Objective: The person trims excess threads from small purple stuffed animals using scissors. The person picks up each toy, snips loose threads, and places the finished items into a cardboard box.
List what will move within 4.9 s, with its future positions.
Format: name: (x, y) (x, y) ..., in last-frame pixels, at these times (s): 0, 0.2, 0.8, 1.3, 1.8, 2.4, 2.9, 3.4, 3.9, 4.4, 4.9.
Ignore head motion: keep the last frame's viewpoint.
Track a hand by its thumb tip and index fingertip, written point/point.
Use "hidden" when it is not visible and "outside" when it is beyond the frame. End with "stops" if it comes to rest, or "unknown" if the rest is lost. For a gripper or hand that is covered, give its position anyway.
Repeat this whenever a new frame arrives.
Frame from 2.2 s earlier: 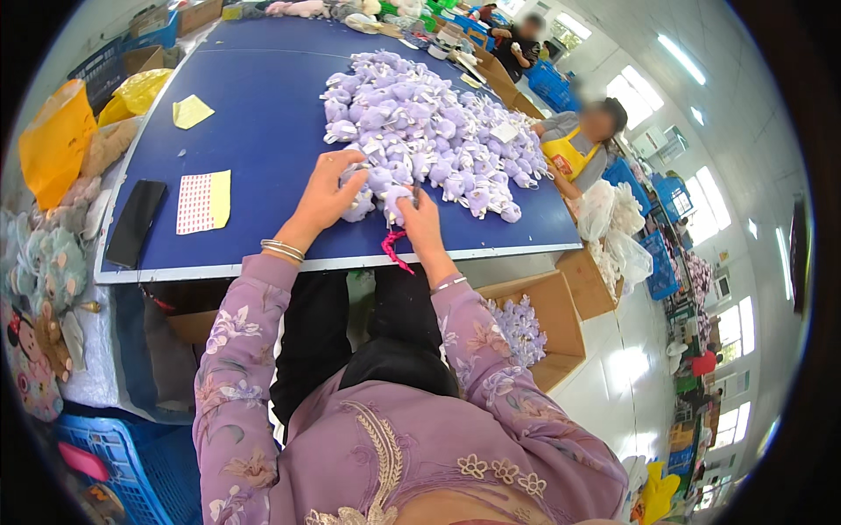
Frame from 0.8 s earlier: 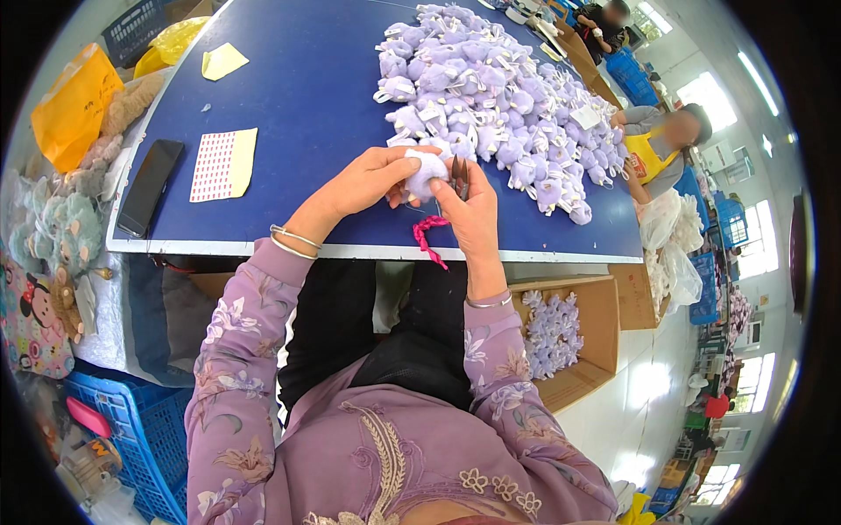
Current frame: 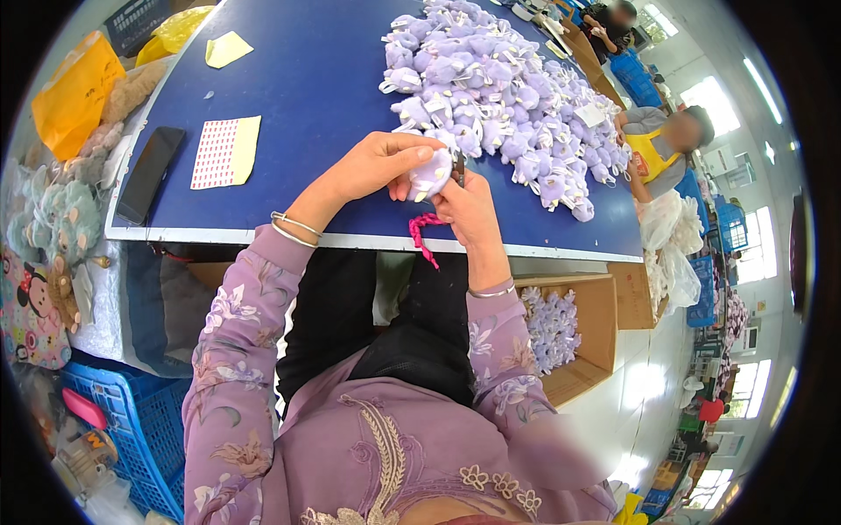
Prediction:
thread snips with pink cord: (459, 168) (564, 200) (508, 162) (467, 139) (452, 112) (434, 126) (456, 114) (463, 122) (427, 114) (451, 107) (489, 107)
small purple plush toy: (430, 173) (598, 177) hidden hidden hidden hidden hidden hidden hidden hidden hidden
small purple plush toy: hidden (406, 172) (406, 162) (435, 129) (412, 117) (408, 103) (414, 104) (404, 102) (408, 100) (407, 102) (466, 100)
left hand: (426, 148)/(442, 155) (392, 109)/(413, 124) (390, 113)/(398, 129) (423, 124)/(430, 113) (406, 112)/(404, 126) (391, 102)/(401, 113) (413, 115)/(411, 99) (399, 98)/(398, 96) (407, 101)/(400, 96) (407, 100)/(399, 100) (412, 100)/(416, 96)
right hand: (434, 175)/(434, 182) (593, 193)/(566, 181) (406, 184)/(415, 157) (444, 132)/(439, 140) (434, 108)/(426, 113) (412, 123)/(420, 118) (433, 118)/(430, 127) (466, 108)/(450, 125) (423, 116)/(429, 129) (437, 106)/(434, 106) (468, 110)/(458, 104)

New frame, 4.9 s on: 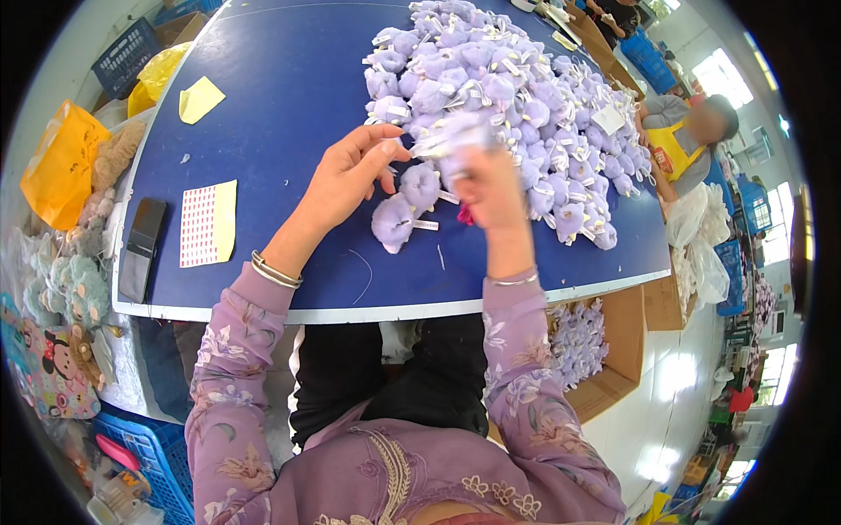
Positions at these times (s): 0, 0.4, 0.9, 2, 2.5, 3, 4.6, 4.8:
thread snips with pink cord: (488, 140) (498, 139) (450, 160) (437, 171) (448, 165) (459, 158) (456, 165) (465, 164)
small purple plush toy: (457, 138) (665, 314) hidden hidden hidden hidden hidden hidden
small purple plush toy: (393, 220) (393, 210) (399, 173) hidden hidden hidden hidden hidden
small purple plush toy: (420, 185) (420, 185) (420, 185) (420, 195) (469, 180) (610, 317) hidden hidden
small purple plush toy: hidden hidden hidden (421, 143) (421, 143) (407, 153) stops
left hand: (393, 146)/(400, 136) (395, 232)/(404, 196) (395, 172)/(405, 140) (414, 203)/(420, 178) (381, 144)/(385, 134) (407, 174)/(406, 144) (406, 177)/(407, 148) (400, 176)/(401, 142)
right hand: (460, 151)/(451, 138) (474, 138)/(454, 147) (425, 164)/(421, 169) (422, 195)/(427, 181) (488, 172)/(473, 167) (431, 169)/(430, 167) (422, 170)/(433, 142) (427, 162)/(434, 138)

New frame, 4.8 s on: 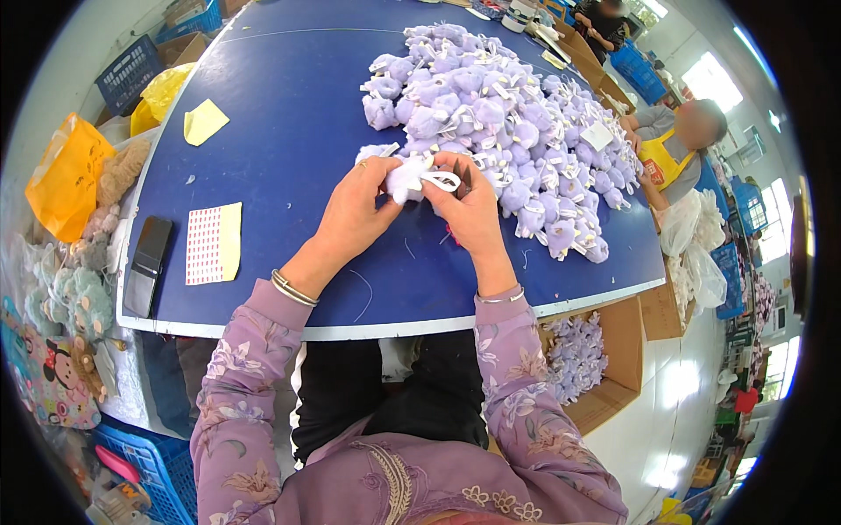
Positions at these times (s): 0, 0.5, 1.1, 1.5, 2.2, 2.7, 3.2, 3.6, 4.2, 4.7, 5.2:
thread snips with pink cord: (459, 186) (475, 174) (447, 189) (448, 190) (465, 181) (470, 175) (460, 174) (453, 173) (451, 179) (455, 178) (453, 190)
small purple plush toy: (410, 179) (420, 181) (604, 347) hidden hidden hidden hidden hidden hidden hidden hidden
small purple plush toy: hidden hidden (441, 196) (421, 197) (412, 177) (423, 179) (627, 330) hidden hidden hidden hidden
small purple plush toy: hidden hidden hidden hidden hidden hidden (415, 176) (424, 180) (416, 187) (416, 187) (398, 182)
small purple plush toy: hidden hidden hidden hidden hidden hidden (386, 181) (387, 213) (387, 241) stops
small purple plush toy: (373, 156) (373, 156) (373, 156) (373, 156) (373, 156) (373, 156) hidden hidden hidden (342, 152) (344, 151)
left hand: (397, 199)/(398, 166) (402, 197)/(402, 161) (402, 201)/(408, 169) (424, 218)/(419, 186) (401, 182)/(403, 158) (403, 187)/(408, 162) (389, 198)/(392, 161) (405, 204)/(399, 176) (401, 199)/(402, 177) (412, 205)/(419, 160) (408, 198)/(401, 169)
right hand: (422, 185)/(429, 162) (453, 178)/(447, 177) (433, 209)/(439, 183) (425, 188)/(424, 190) (440, 179)/(437, 190) (448, 178)/(445, 194) (418, 193)/(426, 162) (429, 186)/(426, 178) (425, 190)/(418, 174) (432, 186)/(421, 179) (423, 188)/(428, 178)

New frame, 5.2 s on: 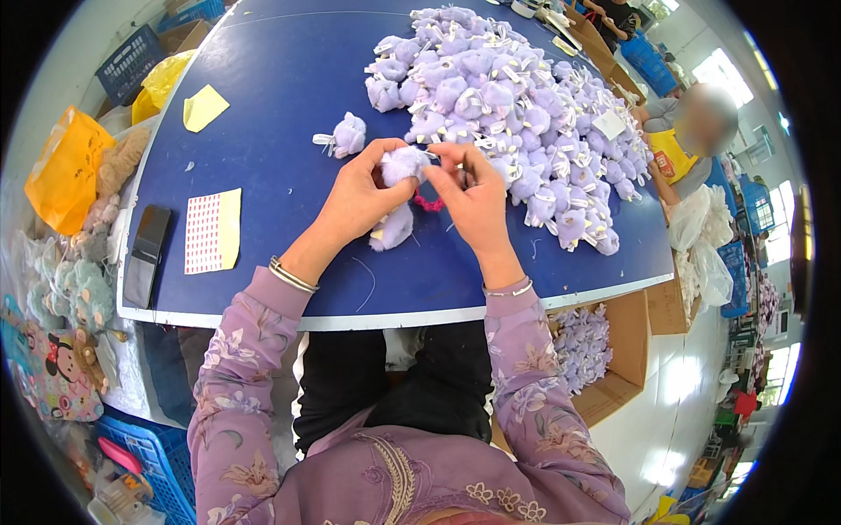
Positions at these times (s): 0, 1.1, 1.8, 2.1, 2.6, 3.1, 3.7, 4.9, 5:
thread snips with pink cord: (461, 176) (440, 178) (444, 167) (439, 182) (471, 180) (590, 194) (454, 169) (612, 197) (574, 183)
small purple plush toy: (403, 167) (399, 168) (405, 172) (404, 169) (410, 175) (618, 152) hidden hidden hidden
small purple plush toy: (392, 228) (392, 228) (392, 228) (392, 228) (392, 228) (392, 228) (393, 185) (678, 175) (735, 231)
left hand: (414, 184)/(407, 153) (410, 179)/(406, 165) (413, 181)/(408, 166) (413, 182)/(405, 170) (417, 187)/(409, 168) (386, 158)/(387, 127) (401, 176)/(412, 153) (355, 140)/(341, 93) (359, 156)/(352, 113)
right hand: (430, 173)/(435, 162) (423, 182)/(431, 187) (434, 177)/(440, 185) (422, 187)/(433, 193) (465, 160)/(454, 174) (630, 211)/(582, 150) (437, 167)/(425, 176) (656, 239)/(604, 132) (604, 182)/(550, 132)

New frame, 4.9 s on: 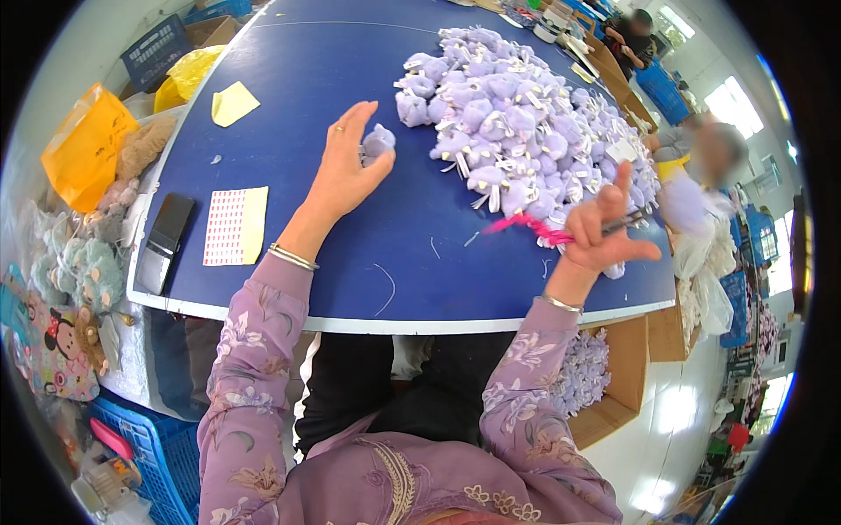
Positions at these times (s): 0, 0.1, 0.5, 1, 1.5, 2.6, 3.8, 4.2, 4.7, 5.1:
thread snips with pink cord: (622, 222) (587, 207) (469, 181) (465, 187) (594, 198) (469, 195) (455, 182) (496, 183) (460, 199) (469, 204)
small purple plush toy: (683, 203) (732, 254) hidden hidden hidden hidden hidden hidden hidden hidden
small purple plush toy: (378, 143) (380, 146) (429, 195) (438, 205) (739, 220) hidden hidden hidden hidden hidden
small purple plush toy: hidden hidden hidden hidden (451, 144) (429, 186) (426, 177) (428, 173) (427, 191) (440, 191)
left hand: (383, 151)/(374, 104) (384, 167)/(382, 125) (426, 172)/(441, 169) (433, 182)/(439, 155) (408, 159)/(417, 141) (437, 204)/(435, 163) (433, 190)/(432, 165) (431, 189)/(430, 163) (426, 203)/(434, 172) (430, 210)/(446, 167)
right hand: (660, 263)/(618, 160) (615, 208)/(568, 158) (458, 188)/(449, 188) (444, 195)/(440, 195) (598, 185)/(563, 147) (449, 191)/(453, 185) (451, 184)/(456, 204) (474, 176)/(464, 197) (436, 197)/(443, 187) (465, 184)/(453, 193)

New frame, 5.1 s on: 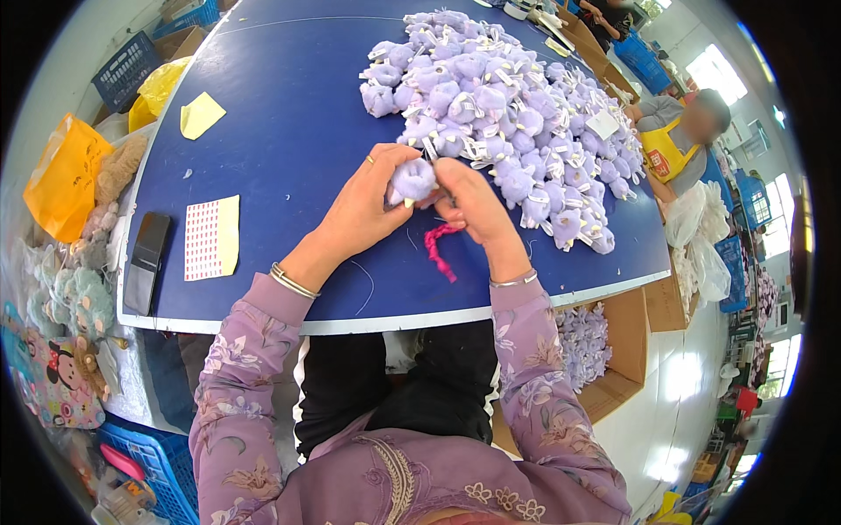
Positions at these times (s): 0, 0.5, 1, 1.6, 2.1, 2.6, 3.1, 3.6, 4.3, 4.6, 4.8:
thread snips with pink cord: (444, 192) (439, 185) (434, 178) (451, 160) (440, 172) (458, 158) (462, 155) (424, 166) (454, 147) (453, 159) (456, 158)
small purple plush toy: (413, 181) (747, 343) hidden hidden hidden hidden hidden hidden hidden hidden hidden
small purple plush toy: (430, 194) (430, 194) (408, 185) (409, 179) (399, 166) (395, 164) (403, 167) (392, 162) (401, 173) (411, 187) (417, 185)
left hand: (405, 200)/(416, 156) (398, 186)/(399, 150) (411, 204)/(416, 161) (414, 187)/(404, 170) (401, 183)/(389, 169) (400, 178)/(390, 164) (404, 179)/(399, 165) (395, 170)/(392, 159) (390, 160)/(401, 171) (393, 160)/(410, 177) (405, 167)/(412, 167)
right hand: (438, 171)/(428, 181) (539, 142)/(522, 118) (422, 189)/(421, 184) (434, 170)/(429, 169) (421, 176)/(423, 171) (436, 165)/(433, 172) (439, 168)/(434, 174) (422, 172)/(425, 188) (450, 153)/(439, 164) (432, 167)/(430, 171) (435, 165)/(431, 171)

